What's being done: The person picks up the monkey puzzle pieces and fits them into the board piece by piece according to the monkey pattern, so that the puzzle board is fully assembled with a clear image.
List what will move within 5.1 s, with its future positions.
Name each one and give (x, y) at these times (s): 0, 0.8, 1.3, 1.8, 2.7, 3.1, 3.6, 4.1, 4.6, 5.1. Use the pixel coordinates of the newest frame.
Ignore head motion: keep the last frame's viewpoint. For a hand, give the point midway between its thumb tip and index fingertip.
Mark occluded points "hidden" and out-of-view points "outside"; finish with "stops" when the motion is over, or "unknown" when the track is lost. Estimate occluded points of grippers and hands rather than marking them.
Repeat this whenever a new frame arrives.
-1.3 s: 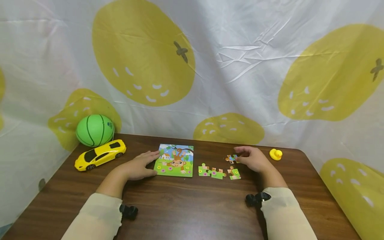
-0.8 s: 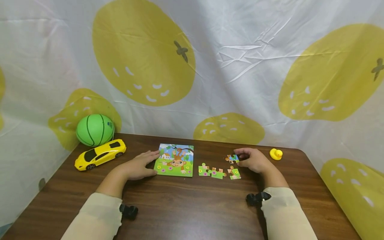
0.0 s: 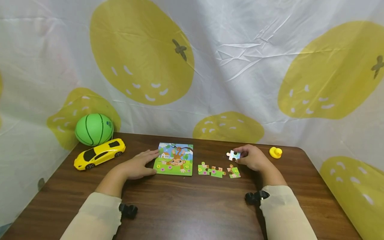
blue and orange puzzle piece: (233, 155) (211, 154) (194, 155) (187, 156) stops
right hand: (234, 154) (213, 150) (196, 150) (188, 152) (187, 153) stops

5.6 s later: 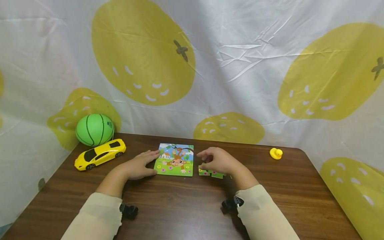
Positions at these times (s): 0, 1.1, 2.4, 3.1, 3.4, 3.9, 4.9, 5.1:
green corner puzzle piece with flowers: (203, 171) (203, 169) (160, 165) stops
right hand: (200, 160) (205, 167) (168, 164) stops

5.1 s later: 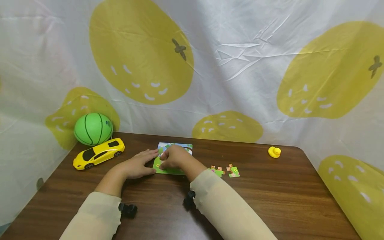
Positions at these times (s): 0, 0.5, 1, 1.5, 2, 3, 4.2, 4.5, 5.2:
green edge puzzle piece with pink flower: (217, 171) (217, 171) (217, 171) (217, 171) (216, 171) (212, 168) (172, 165) stops
right hand: (164, 161) (171, 157) (199, 156) (216, 160) (217, 165) (214, 166) (176, 163) stops

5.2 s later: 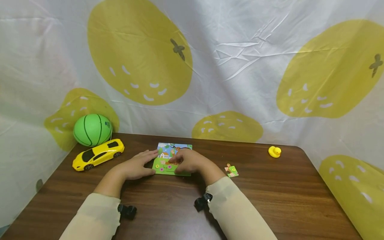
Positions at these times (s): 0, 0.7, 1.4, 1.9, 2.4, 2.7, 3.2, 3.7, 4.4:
right hand: (176, 165) (175, 164) (176, 164) (176, 164) (177, 164) (179, 159) (212, 155) (232, 163) (231, 168)

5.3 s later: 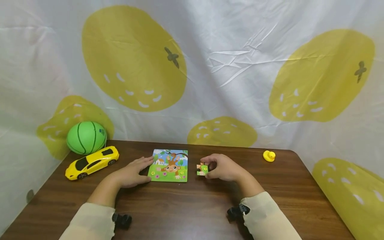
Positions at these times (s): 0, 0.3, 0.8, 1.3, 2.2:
green corner puzzle piece with monkey paw: (203, 169) (191, 167) (179, 170) (181, 173) (181, 174)
right hand: (205, 166) (194, 164) (182, 165) (183, 170) (181, 169)

